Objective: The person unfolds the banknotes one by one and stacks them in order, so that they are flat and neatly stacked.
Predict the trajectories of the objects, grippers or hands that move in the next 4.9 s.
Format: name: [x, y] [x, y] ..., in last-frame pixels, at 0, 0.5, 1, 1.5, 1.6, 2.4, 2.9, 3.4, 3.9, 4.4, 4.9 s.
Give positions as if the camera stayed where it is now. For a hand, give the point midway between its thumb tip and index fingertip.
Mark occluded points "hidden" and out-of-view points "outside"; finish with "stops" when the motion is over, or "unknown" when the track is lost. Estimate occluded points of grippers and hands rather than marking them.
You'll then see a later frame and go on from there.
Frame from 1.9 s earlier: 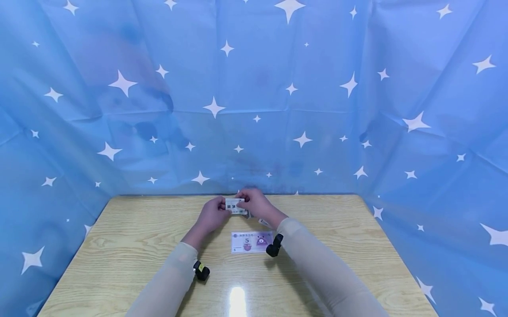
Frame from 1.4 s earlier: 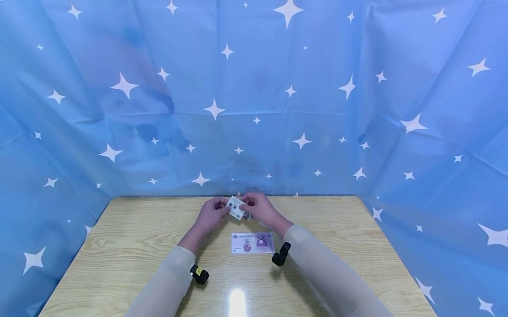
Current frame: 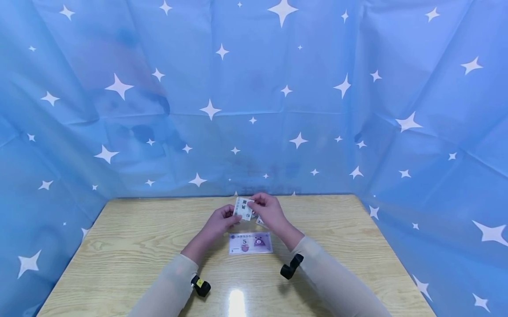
pale green and white banknote: [244, 209] [244, 210] [246, 211] [248, 216] [248, 216] [247, 221] [247, 219] [247, 222] [252, 224] stops
right hand: [254, 203] [258, 208] [258, 217] [261, 210] [261, 211] [260, 216] [258, 215] [259, 218] [260, 218] [265, 218] [269, 219]

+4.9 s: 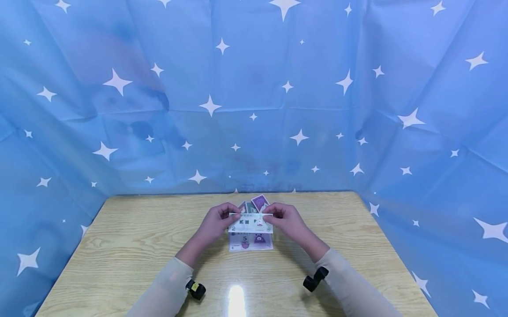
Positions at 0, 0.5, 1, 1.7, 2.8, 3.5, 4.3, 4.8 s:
pale green and white banknote: [251, 223] [251, 227] [251, 234] [251, 238] stops
left hand: [246, 216] [247, 221] [247, 229] [247, 231] [247, 235] [247, 234] [247, 234] [253, 223]
right hand: [269, 216] [270, 220] [268, 227] [268, 231] [267, 234] [267, 234] [268, 233] [277, 225]

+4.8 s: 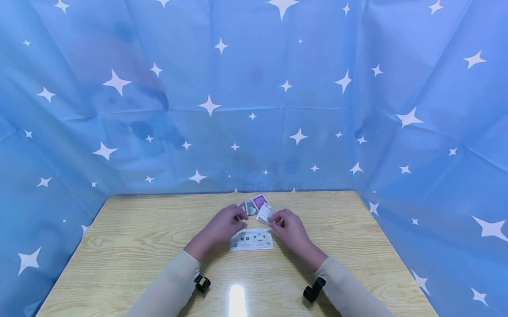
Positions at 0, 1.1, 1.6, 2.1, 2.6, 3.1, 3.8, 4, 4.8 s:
beige and white banknote: [266, 214] [267, 214] [267, 214] [267, 213] [267, 213] [265, 214] [256, 223] [253, 226] [252, 231]
left hand: [253, 222] [273, 213] [273, 214] [273, 214] [272, 208] [269, 207] [260, 216] [257, 219] [255, 225]
right hand: [277, 224] [277, 217] [276, 217] [279, 214] [280, 209] [279, 208] [269, 216] [267, 218] [264, 223]

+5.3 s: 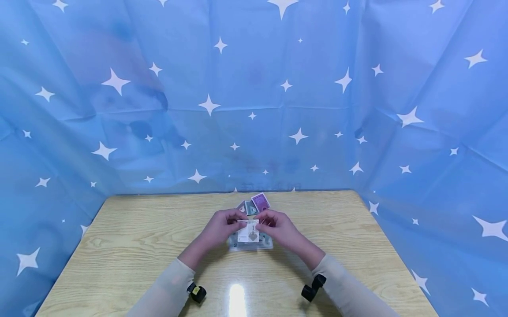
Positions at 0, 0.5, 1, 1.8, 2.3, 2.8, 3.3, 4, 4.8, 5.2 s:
left hand: [253, 224] [251, 225] [251, 228] [246, 224] [244, 224] [244, 224] [245, 227] [246, 229] stops

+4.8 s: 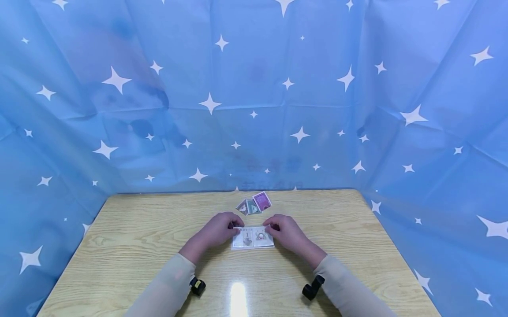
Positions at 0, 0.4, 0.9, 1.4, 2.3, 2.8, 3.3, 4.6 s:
left hand: [247, 229] [247, 230] [247, 231] [247, 231] [257, 206] [266, 197] [265, 200] [263, 196]
right hand: [270, 229] [270, 230] [270, 230] [270, 230] [276, 209] [271, 209] [271, 208] [274, 200]

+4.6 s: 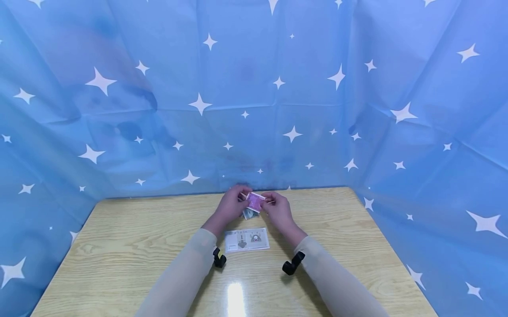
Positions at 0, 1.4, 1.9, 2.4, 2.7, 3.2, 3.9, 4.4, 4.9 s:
magenta banknote: [256, 203] [249, 223] [248, 229] [247, 231] [247, 231] [247, 232] [247, 233] [246, 231] [245, 229]
left hand: [256, 197] [249, 218] [248, 225] [250, 225] [250, 226] [250, 226] [252, 227] [252, 225] [250, 222]
right hand: [267, 200] [261, 217] [260, 223] stops

